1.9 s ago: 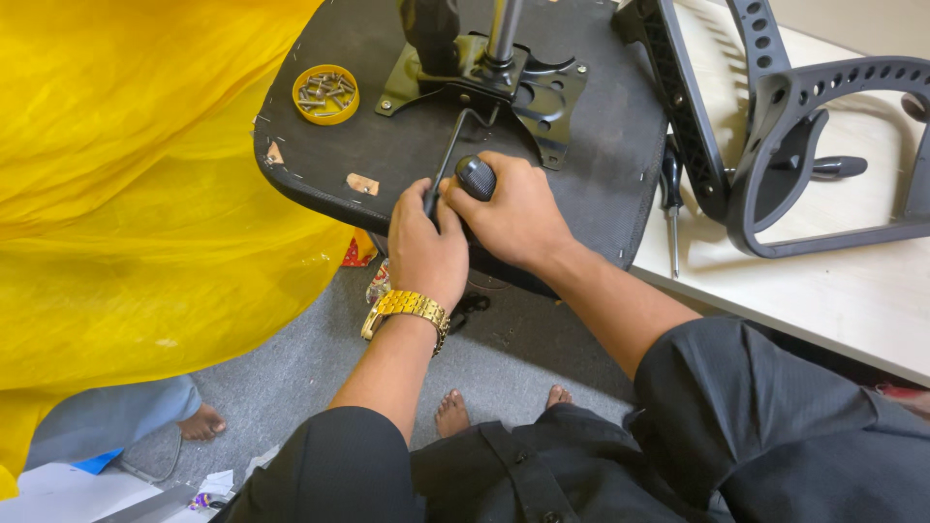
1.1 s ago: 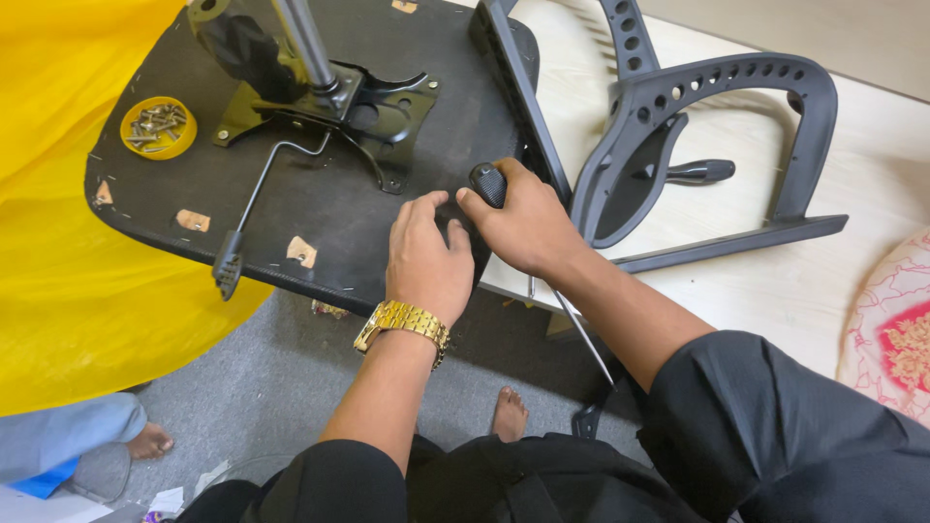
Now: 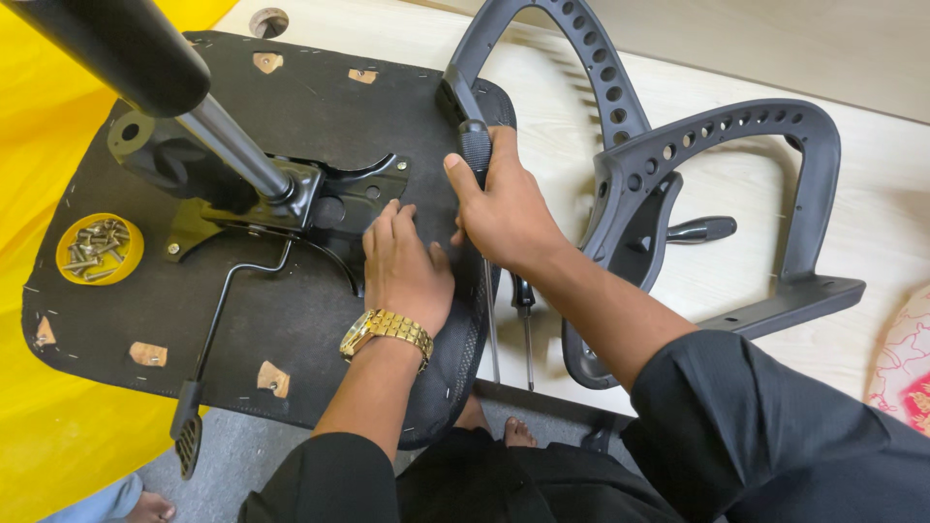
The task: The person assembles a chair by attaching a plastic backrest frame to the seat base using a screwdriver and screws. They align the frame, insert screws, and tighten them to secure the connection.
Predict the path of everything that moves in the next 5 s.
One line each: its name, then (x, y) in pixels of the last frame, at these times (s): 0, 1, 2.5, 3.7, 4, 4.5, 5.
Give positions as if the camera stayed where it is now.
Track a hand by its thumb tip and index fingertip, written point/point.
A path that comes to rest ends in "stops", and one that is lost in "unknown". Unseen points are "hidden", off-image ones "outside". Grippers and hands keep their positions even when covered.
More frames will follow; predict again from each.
long black-handled screwdriver: (482, 232) (402, 67) (438, 110) (454, 48) (468, 88) (460, 111) (433, 67)
left hand: (436, 247)/(408, 205) (410, 221)/(394, 173) (412, 234)/(406, 177) stops
right hand: (450, 163)/(476, 150) (378, 71)/outside (399, 95)/outside (400, 56)/outside (420, 112)/outside (442, 109)/(461, 0) (430, 52)/outside

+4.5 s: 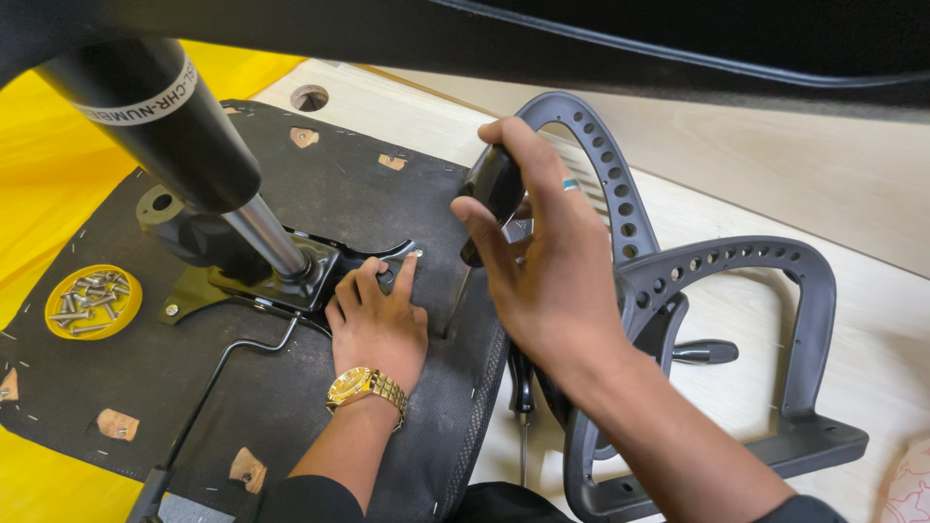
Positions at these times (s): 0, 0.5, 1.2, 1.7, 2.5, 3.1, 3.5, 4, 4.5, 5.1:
long black-handled screwdriver: (482, 225) (462, 184) (457, 196) (430, 195) (406, 176) (397, 180) (402, 172) (406, 171) (399, 167) (392, 184)
left hand: (410, 312)/(410, 257) (408, 310)/(411, 257) (412, 316)/(406, 255) (411, 316)/(405, 257) (413, 313)/(402, 255) (415, 310)/(406, 250) (417, 310)/(405, 253) (404, 314)/(401, 247) (437, 312)/(409, 256) (405, 298)/(424, 290)
right hand: (464, 220)/(497, 129) (460, 168)/(484, 107) (452, 178)/(479, 116) (422, 189)/(417, 118) (385, 139)/(364, 88) (375, 146)/(370, 89) (364, 101)/(370, 82) (371, 106)/(376, 51) (358, 149)/(362, 93) (351, 152)/(339, 103)

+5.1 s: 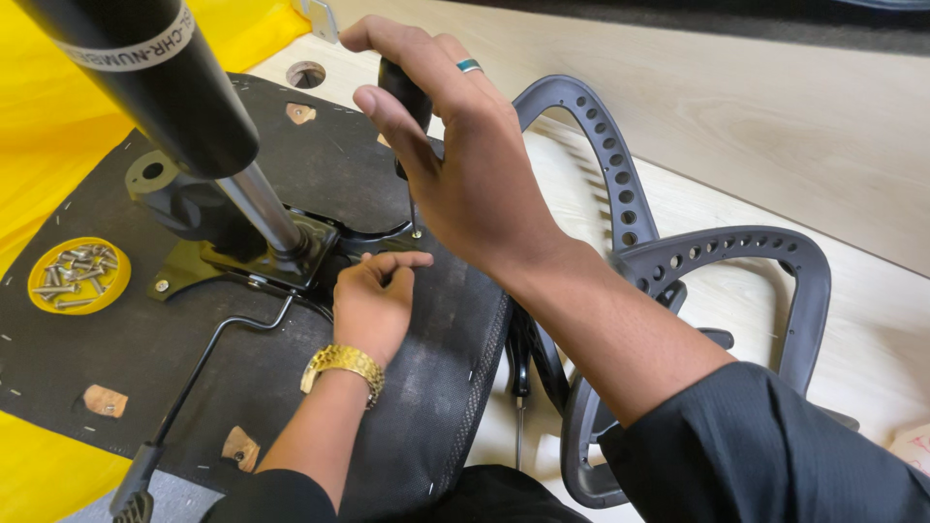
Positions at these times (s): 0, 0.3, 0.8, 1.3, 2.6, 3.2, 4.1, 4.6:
long black-handled screwdriver: (405, 139) (398, 144) (409, 154) (413, 151) (437, 146) (470, 139) (429, 129) (429, 125)
left hand: (404, 274)/(423, 267) (357, 219)/(389, 243) (318, 160)/(385, 241) (406, 221)/(384, 180) (415, 269)/(401, 224) stops
right hand: (363, 103)/(353, 46) (375, 98)/(347, 40) (376, 85)/(362, 45) (377, 94)/(369, 37) (423, 118)/(434, 41) (453, 98)/(496, 52) (408, 94)/outside (416, 51)/outside

